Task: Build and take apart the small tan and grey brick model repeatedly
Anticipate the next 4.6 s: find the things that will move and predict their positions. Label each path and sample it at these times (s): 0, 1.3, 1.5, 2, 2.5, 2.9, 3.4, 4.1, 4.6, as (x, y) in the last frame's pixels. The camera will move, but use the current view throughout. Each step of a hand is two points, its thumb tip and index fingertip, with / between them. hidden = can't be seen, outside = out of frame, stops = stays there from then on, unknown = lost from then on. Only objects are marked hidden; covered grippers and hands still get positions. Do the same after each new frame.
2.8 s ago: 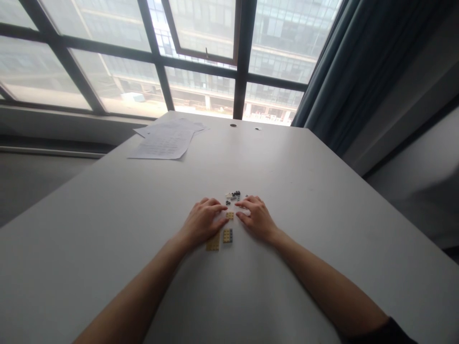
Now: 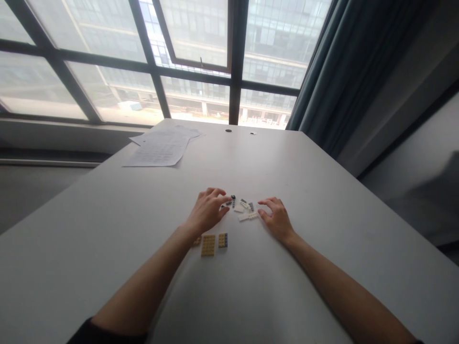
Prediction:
long grey brick: (233, 204) (237, 217) (236, 236) stops
long grey brick: (252, 205) (252, 205) (252, 205) (252, 205) (253, 206) (257, 203) (255, 213) (238, 237) (239, 238)
left hand: (228, 208)/(232, 202) (238, 223)/(238, 218) (238, 243)/(237, 236) (232, 237)/(232, 224) (220, 229)/(218, 221) (216, 226)/(215, 219) (221, 235)/(222, 230) (229, 254)/(235, 244) (221, 235)/(223, 229)
right hand: (261, 210)/(258, 204) (263, 208)/(259, 205) (262, 208)/(260, 205) (259, 210)/(255, 201) (254, 209)/(250, 205) (258, 208)/(255, 202) (256, 216)/(252, 214) (239, 244)/(236, 234) (245, 231)/(243, 219)

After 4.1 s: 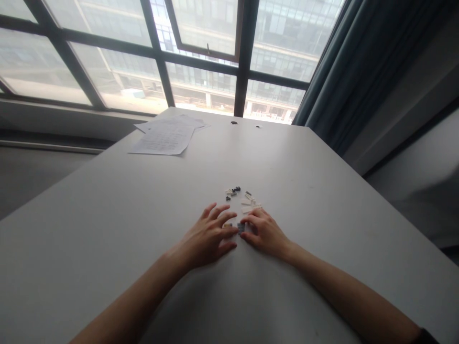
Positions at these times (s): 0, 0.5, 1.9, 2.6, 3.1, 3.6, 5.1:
long white studded brick: (249, 198) (249, 198) (249, 198) (249, 195) (248, 194) (247, 230) (247, 229)
left hand: (233, 243)/(239, 234) (226, 224)/(228, 219) (196, 199)/(196, 199) (197, 199)/(197, 200) (198, 200)/(198, 201) (235, 238)/(240, 227) (227, 199)/(228, 193)
right hand: (243, 235)/(240, 224) (250, 222)/(247, 210) (258, 200)/(252, 195) (254, 200)/(245, 196) (251, 196)/(245, 196) (251, 236)/(247, 226) (260, 218)/(256, 212)

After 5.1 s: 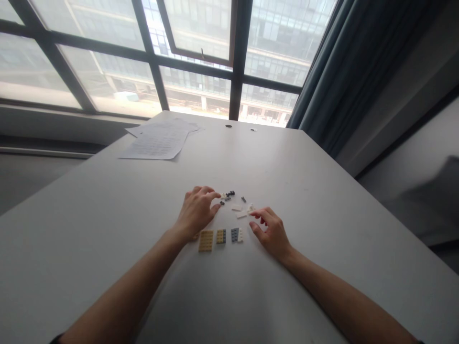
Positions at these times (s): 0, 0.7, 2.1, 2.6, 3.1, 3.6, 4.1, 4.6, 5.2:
short dark grey brick: (243, 200) (243, 200) (239, 213) (237, 221) (237, 218) (237, 220) (239, 223) (235, 219) (236, 218)
short dark grey brick: (227, 199) (227, 197) hidden (228, 219) (229, 218) hidden hidden hidden hidden
left hand: (220, 204)/(222, 198) (228, 196)/(227, 198) (226, 218)/(226, 216) (225, 217)/(227, 218) (227, 220)/(228, 219) stops
right hand: (253, 223)/(250, 216) (250, 202)/(249, 198) (240, 217)/(236, 216) (242, 222)/(239, 216) (238, 221)/(236, 219) (241, 219)/(234, 220) (245, 219)/(235, 219) (239, 217)/(236, 220) (243, 218)/(239, 220)

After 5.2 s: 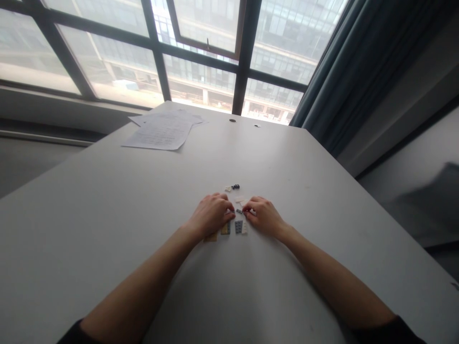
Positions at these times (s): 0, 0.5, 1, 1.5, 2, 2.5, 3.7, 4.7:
long white tile: hidden hidden hidden (235, 203) (235, 203) (234, 202) (241, 245) (240, 240)
long white tile: hidden hidden hidden (244, 204) (244, 204) (245, 203) (247, 246) (245, 241)
left hand: (234, 214)/(234, 213) (237, 213)/(237, 213) (235, 211)/(237, 213) (235, 202)/(238, 199) (227, 201)/(235, 198) (233, 204)/(239, 200) (237, 256)/(242, 255) (238, 254)/(243, 248)
right hand: (247, 212)/(243, 213) (245, 212)/(242, 211) (243, 213)/(238, 214) (249, 205)/(247, 200) (249, 205)/(247, 201) (249, 209)/(243, 204) (254, 252)/(250, 249) (253, 251)/(245, 243)

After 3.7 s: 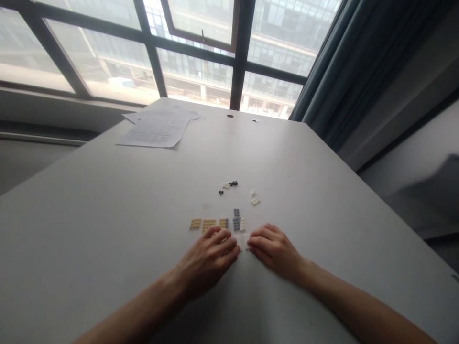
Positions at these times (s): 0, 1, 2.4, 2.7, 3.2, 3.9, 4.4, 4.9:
long cream studded brick: (256, 202) (256, 202) (257, 204) (249, 223) stops
small white brick: (253, 194) (253, 194) (253, 194) (253, 194) (253, 194) (255, 193) (248, 207) (247, 213)
left hand: (235, 253)/(240, 253) (235, 251)/(241, 245) (214, 206)/(214, 205) (215, 207)/(215, 207) (215, 208)/(215, 208) (218, 195)/(219, 193) stops
right hand: (252, 249)/(248, 246) (251, 248)/(243, 240) (261, 205)/(260, 204) (254, 225)/(251, 219) (249, 229)/(248, 224) (257, 195)/(254, 189) (249, 205)/(250, 206) (249, 213)/(247, 215)

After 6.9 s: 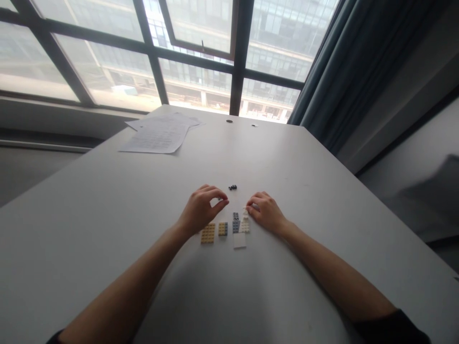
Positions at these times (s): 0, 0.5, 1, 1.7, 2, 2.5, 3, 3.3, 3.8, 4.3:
tiny dark grey piece: (220, 196) (220, 196) (219, 199) (215, 200) (216, 200) (221, 189) (228, 207) stops
tiny dark grey piece: (231, 188) (231, 188) (231, 188) (231, 194) (232, 192) (239, 190) (233, 208) stops
left hand: (228, 200)/(227, 202) (216, 196)/(217, 192) (215, 202)/(219, 199) (212, 201)/(220, 201) (217, 201)/(214, 201) (221, 190)/(223, 192) (227, 208)/(230, 209) (226, 207)/(226, 210) (229, 207)/(228, 210) (228, 201)/(226, 203)
right hand: (248, 207)/(247, 209) (245, 197)/(241, 194) (240, 190)/(237, 188) (231, 194)/(231, 193) (232, 193)/(232, 194) (240, 191)/(239, 195) (234, 208)/(234, 207) (236, 207)/(236, 207) (239, 200)/(237, 198) (244, 190)/(242, 191)

